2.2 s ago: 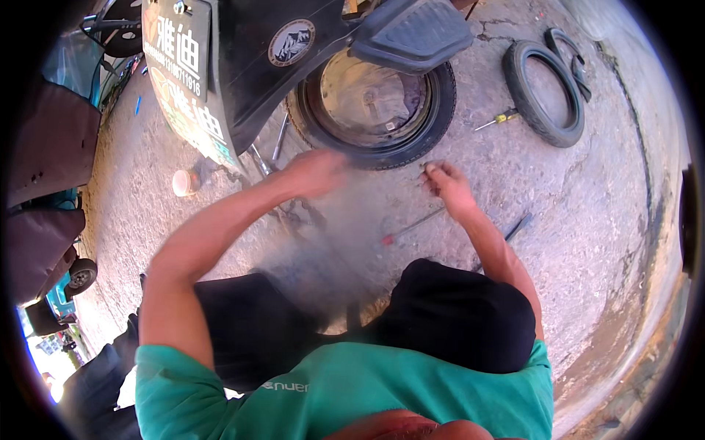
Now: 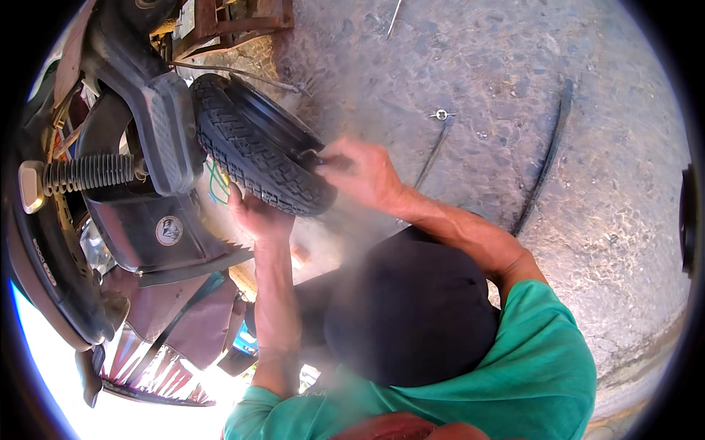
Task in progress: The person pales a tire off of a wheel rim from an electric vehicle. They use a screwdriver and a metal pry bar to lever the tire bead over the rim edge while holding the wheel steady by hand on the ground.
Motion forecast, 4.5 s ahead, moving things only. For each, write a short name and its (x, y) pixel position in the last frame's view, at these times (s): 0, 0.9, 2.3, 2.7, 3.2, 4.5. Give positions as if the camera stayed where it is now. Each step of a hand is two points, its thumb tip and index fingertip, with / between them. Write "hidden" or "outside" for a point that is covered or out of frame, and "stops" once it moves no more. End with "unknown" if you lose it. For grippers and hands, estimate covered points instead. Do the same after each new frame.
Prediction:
wheel with black tire and metal hub: (264, 143) (268, 142) (289, 102) (285, 105) (288, 102) (295, 95)
left hand: (227, 186)/(252, 150) (233, 188)/(259, 150) (322, 141)/(325, 126) (317, 96)/(343, 109) (321, 90)/(328, 98) (330, 95)/(340, 101)
right hand: (322, 171)/(326, 153) (314, 157)/(312, 147) (345, 85)/(342, 70) (342, 99)/(336, 88) (342, 110)/(340, 91) (367, 100)/(354, 78)

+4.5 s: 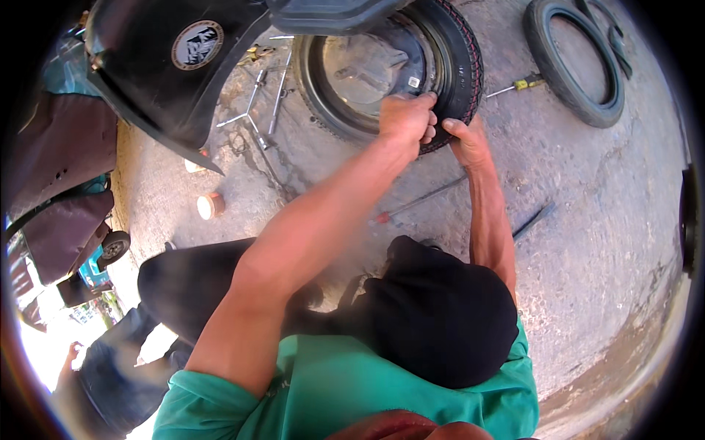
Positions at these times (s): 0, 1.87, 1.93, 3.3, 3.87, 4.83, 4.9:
yellow-handled pliers: hidden (248, 130) (250, 138) (401, 127) (406, 128) (401, 130) (400, 129)
left hand: (430, 96)/(430, 106) (244, 142)/(238, 147) (243, 156)/(242, 160) (383, 150)/(394, 146) (399, 161)/(392, 160) (394, 147)/(396, 147) (395, 149)/(395, 150)

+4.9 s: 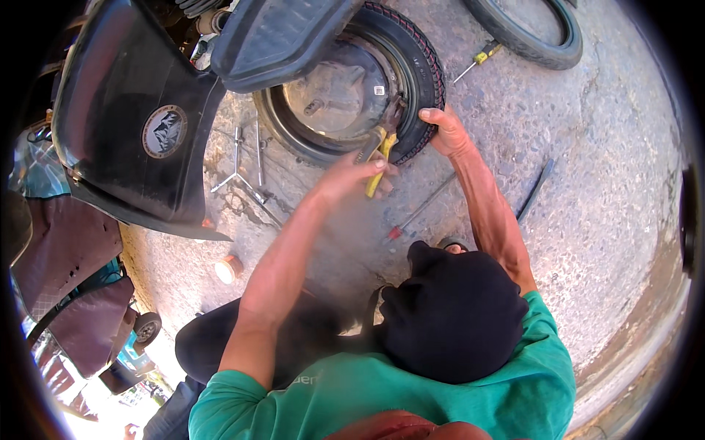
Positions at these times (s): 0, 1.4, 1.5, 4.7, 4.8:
wheel with black tire and metal hub: (348, 86) (348, 88) (347, 89) (314, 93) (317, 94)
left hand: (384, 164)/(385, 164) (406, 166)/(402, 171) (408, 167)/(402, 172) (346, 162)/(270, 135) (341, 163)/(264, 134)
right hand: (423, 111)/(405, 91) (421, 106)/(405, 91) (421, 105)/(405, 90) (335, 177)/(339, 127) (340, 170)/(344, 126)

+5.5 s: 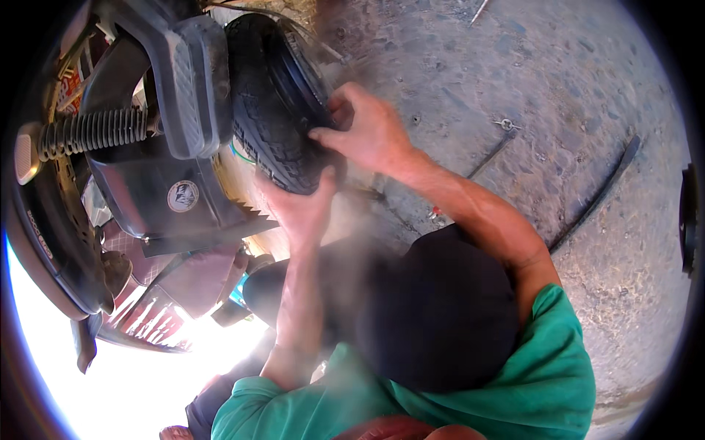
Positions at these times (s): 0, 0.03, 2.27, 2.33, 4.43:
wheel with black tire and metal hub: (282, 104) (281, 105) (295, 89) (293, 88) (354, 67)
left hand: (328, 169)/(265, 154) (328, 169)/(264, 155) (325, 119)/(268, 102) (324, 118)/(265, 99) (289, 91)/(281, 93)
right hand: (318, 136)/(335, 109) (318, 135)/(336, 109) (299, 75)/(320, 53) (301, 76)/(322, 55) (414, 39)/(424, 17)

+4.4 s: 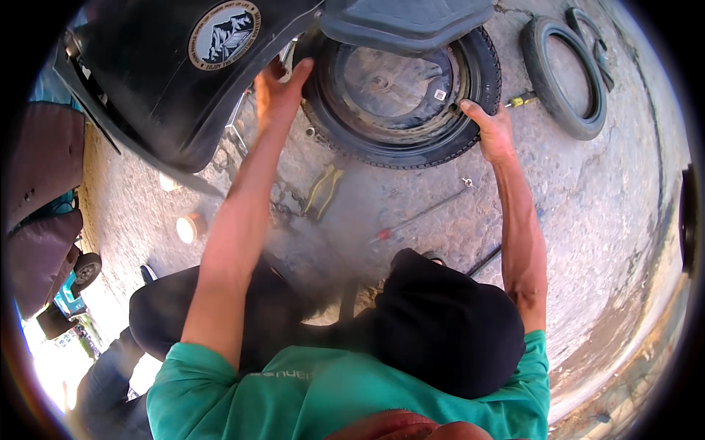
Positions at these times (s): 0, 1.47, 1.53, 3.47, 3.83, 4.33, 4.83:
wheel with black tire and metal hub: (397, 86) (425, 94) (428, 94) (449, 82) (443, 83) (469, 74) (471, 74)
yellow-handled screwdriver: (517, 101) (517, 101) (517, 101) (517, 101) (517, 101) (517, 101) (525, 133)
left hand: (312, 59)/(284, 55) (355, 100)/(348, 85) (357, 106)/(351, 91) (367, 71)/(342, 62) (350, 80)/(335, 69) (500, 193)/(489, 186) (534, 125)/(529, 104)
right hand: (464, 104)/(467, 93) (508, 89)/(500, 69) (513, 85)/(502, 64) (505, 58)/(489, 42) stops

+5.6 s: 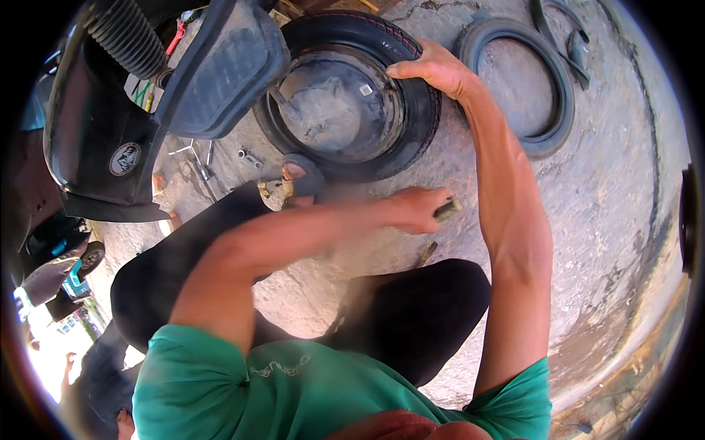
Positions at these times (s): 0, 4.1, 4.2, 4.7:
yellow-handled screwdriver: (446, 210) (358, 203) (356, 202) (369, 205)
left hand: (434, 224)/(445, 201) (374, 222)/(356, 209) (376, 221)/(356, 207) (394, 216)/(374, 210)
right hand: (392, 71)/(384, 53) (382, 71)/(397, 46) (381, 80)/(404, 52) (386, 93)/(404, 60)

